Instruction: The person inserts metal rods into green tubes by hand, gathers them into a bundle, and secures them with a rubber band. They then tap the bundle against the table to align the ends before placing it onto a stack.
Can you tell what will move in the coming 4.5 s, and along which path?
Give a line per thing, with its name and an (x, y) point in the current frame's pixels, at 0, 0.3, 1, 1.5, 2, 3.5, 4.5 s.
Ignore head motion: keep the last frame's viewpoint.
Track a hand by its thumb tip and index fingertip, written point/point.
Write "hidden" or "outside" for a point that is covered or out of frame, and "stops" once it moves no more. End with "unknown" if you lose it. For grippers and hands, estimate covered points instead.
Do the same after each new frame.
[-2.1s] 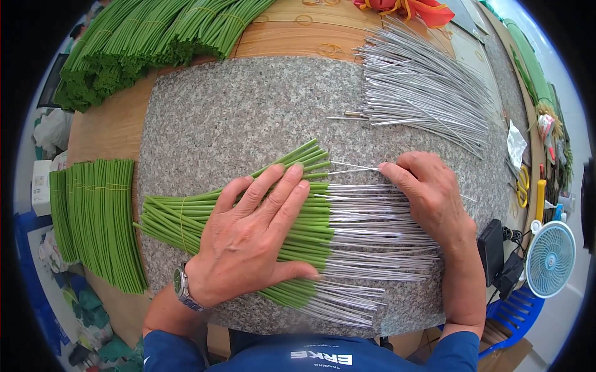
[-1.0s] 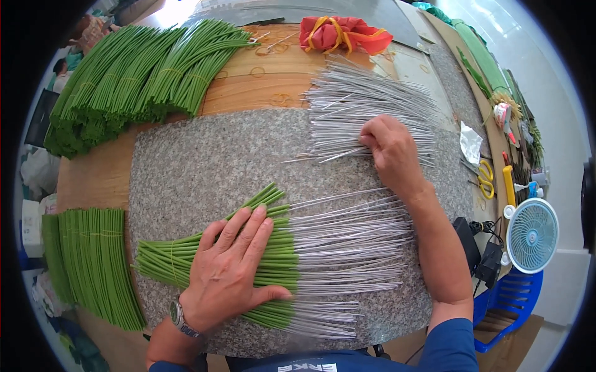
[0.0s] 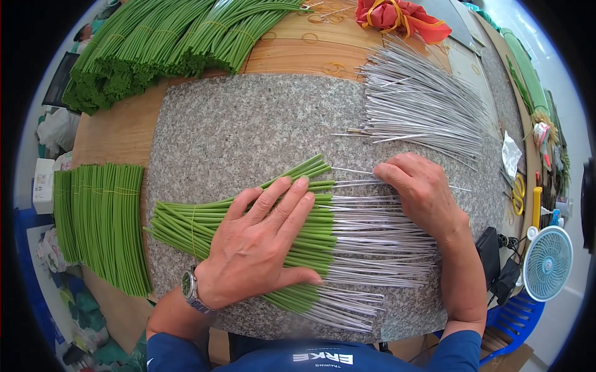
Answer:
thin metal rod: (400, 177) (400, 171) (381, 178) (381, 178) (381, 178) hidden hidden
thin metal rod: hidden hidden hidden (404, 157) (404, 154) (380, 173) (380, 173)
thin metal rod: hidden hidden hidden hidden hidden (394, 152) (394, 165)
right hand: (391, 181)/(379, 171) (390, 176)/(378, 169) (394, 157)/(390, 150) (393, 160)/(394, 162) (392, 160)/(382, 152) (387, 156)/(385, 151) (388, 175)/(376, 160)

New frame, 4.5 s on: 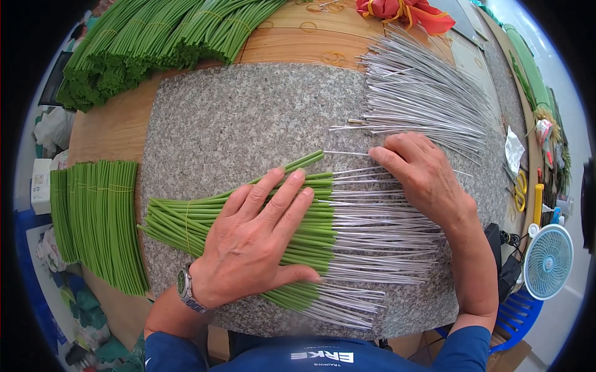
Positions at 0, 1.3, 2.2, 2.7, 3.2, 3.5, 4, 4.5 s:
bundle of green tubes: hidden (247, 231) hidden hidden (248, 232) (247, 230) (256, 220) (251, 231)
thin metal rod: (396, 158) (376, 167) hidden hidden hidden hidden hidden hidden
thin metal rod: hidden (396, 130) (408, 144) (404, 140) (399, 147) (395, 153) hidden hidden
right hand: (390, 168)/(377, 153) (366, 135)/(362, 122) (366, 156)/(360, 148) (364, 153)/(357, 144) (358, 166)/(343, 155) (342, 172)/(318, 151) (371, 156)/(367, 155) (414, 171)/(410, 155)

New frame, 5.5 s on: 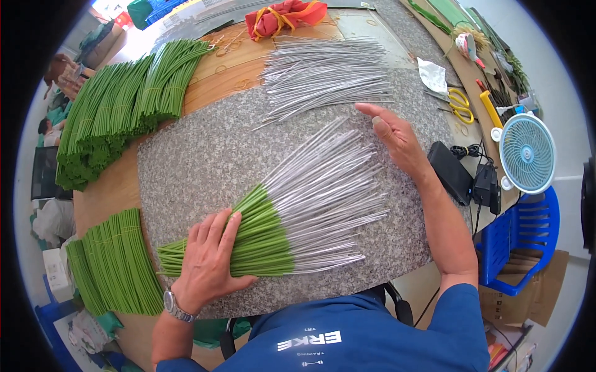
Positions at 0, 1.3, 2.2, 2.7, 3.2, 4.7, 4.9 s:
bundle of green tubes: (231, 245) (236, 247) (229, 251) (224, 254) (243, 246) (269, 245) (269, 238)
yellow rubber band: (182, 233) (182, 233) (182, 233) (182, 233) (201, 261) (202, 272) (204, 260)
right hand: (373, 121)/(358, 108) (383, 172)/(351, 136) (371, 201)/(360, 149) (444, 206)/(408, 161) (346, 230)/(339, 161) (418, 214)/(388, 161) (384, 271)/(379, 204)

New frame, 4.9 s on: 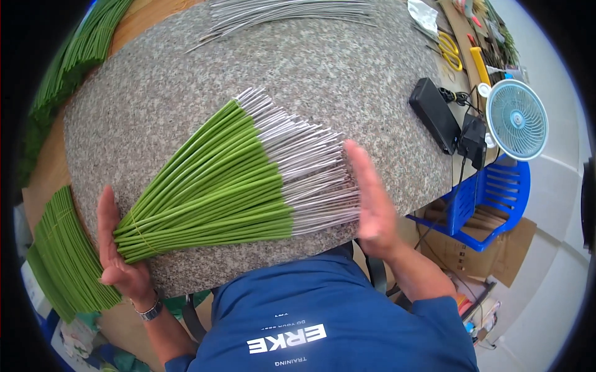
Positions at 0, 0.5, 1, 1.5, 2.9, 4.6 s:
bundle of green tubes: (212, 193) (203, 196) (208, 193) (193, 201) (452, 164) (268, 45)
yellow rubber band: (140, 234) (141, 239) (143, 235) (150, 234) (568, 214) (258, 77)
left hand: (100, 276)/(99, 202) (99, 296)/(102, 203) (113, 291)/(109, 199) (184, 302)/(201, 254) (443, 241)/(461, 108) (306, 142)/(254, 3)
right hand: (368, 232)/(352, 142) (325, 174)/(316, 90) (332, 202)/(315, 113) (236, 219)/(177, 128) (351, 185)/(376, 118) unknown

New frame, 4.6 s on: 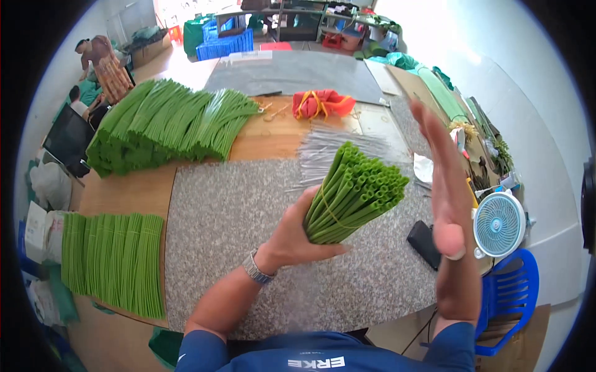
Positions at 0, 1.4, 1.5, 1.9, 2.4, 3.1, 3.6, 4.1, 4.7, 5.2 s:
bundle of green tubes: (337, 206) (316, 246) (309, 228) (311, 205) (295, 214) (299, 231) (320, 231) (318, 241) (322, 239) (292, 237)
yellow rubber band: (335, 219) (308, 237) (306, 239) (310, 223) hidden hidden hidden hidden hidden (340, 253)
left hand: (345, 251)/(332, 182) (327, 263)/(319, 202) (327, 261)/(313, 201) (327, 246)/(315, 202) (306, 260)/(311, 222) (312, 277)/(313, 232) (343, 261)/(338, 188) (343, 267)/(337, 194) (332, 274)/(332, 213) (330, 268)/(335, 235)
right hand: (429, 279)/(402, 122) (257, 249)/(239, 150) (299, 211)/(279, 96) (297, 244)/(317, 176) (297, 246)/(309, 198) (296, 265)/(301, 217) (308, 259)/(310, 228) (331, 332)/(284, 187) (335, 318)/(304, 170) (335, 263)/(348, 231)

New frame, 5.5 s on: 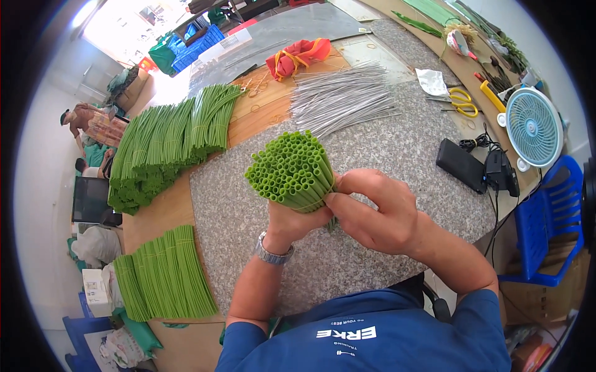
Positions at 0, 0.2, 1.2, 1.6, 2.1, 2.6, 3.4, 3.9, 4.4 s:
bundle of green tubes: (296, 184) (300, 186) (347, 172) (332, 171) (316, 180) (317, 186) (351, 195) (367, 191) (367, 195)
yellow rubber band: (321, 201) (324, 204) (352, 165) (344, 190) (323, 227) (350, 205) (391, 177) (397, 185) (375, 196)
left hand: (336, 206)/(328, 169) (338, 210)/(326, 173) (370, 180)/(345, 144) (354, 190)/(333, 159) (351, 200)/(337, 168) (346, 201)/(338, 180) (376, 208)/(356, 169) (383, 201)/(366, 165) (391, 200)/(375, 167)
right hand: (342, 206)/(331, 193) (342, 202)/(332, 193) (406, 175)/(403, 167) (391, 230)/(395, 218) (379, 243)/(345, 255) (438, 216)/(364, 164) (367, 248)/(349, 147) (353, 251)/(378, 139) (361, 220)/(394, 145)

